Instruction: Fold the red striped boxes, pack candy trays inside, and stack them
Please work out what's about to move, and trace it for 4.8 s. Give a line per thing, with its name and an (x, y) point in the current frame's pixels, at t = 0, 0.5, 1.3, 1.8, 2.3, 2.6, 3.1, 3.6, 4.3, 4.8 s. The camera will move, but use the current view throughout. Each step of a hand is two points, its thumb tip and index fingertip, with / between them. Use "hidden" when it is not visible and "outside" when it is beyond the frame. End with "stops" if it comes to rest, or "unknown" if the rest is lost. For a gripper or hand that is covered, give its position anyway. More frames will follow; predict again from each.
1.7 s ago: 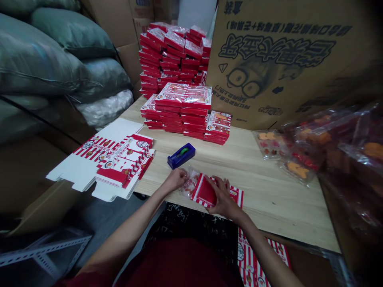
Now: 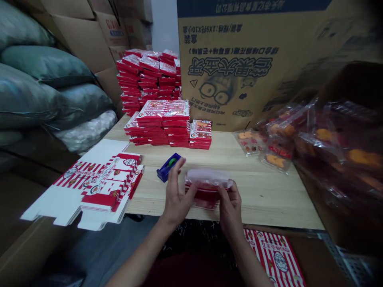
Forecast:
red striped box: (206, 192) (205, 190) (204, 189) (201, 230) (200, 246) stops
left hand: (198, 180)/(191, 162) (196, 181)/(195, 171) (193, 174)/(199, 175) (193, 195)/(196, 192) (186, 211)/(194, 209) (188, 208)/(193, 203) (192, 207)/(194, 211) (197, 207)/(202, 204) (195, 206)/(201, 206) (190, 208)/(194, 211)
right hand: (218, 184)/(219, 179) (215, 183)/(216, 180) (224, 180)/(215, 174) (217, 196)/(210, 192) (216, 212)/(211, 211) (219, 214)/(210, 209) (212, 212)/(205, 208) (206, 208)/(202, 205) (208, 208)/(200, 205) (211, 214)/(203, 209)

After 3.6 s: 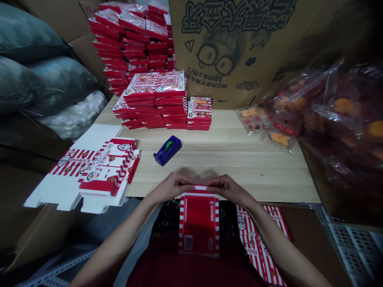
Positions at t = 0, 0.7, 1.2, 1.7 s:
left hand: (196, 190)/(201, 186) (194, 189)/(200, 189) (189, 192)/(193, 193) unknown
right hand: (206, 191)/(201, 188) (208, 191)/(200, 188) (211, 197)/(202, 192) (205, 193)/(200, 193)

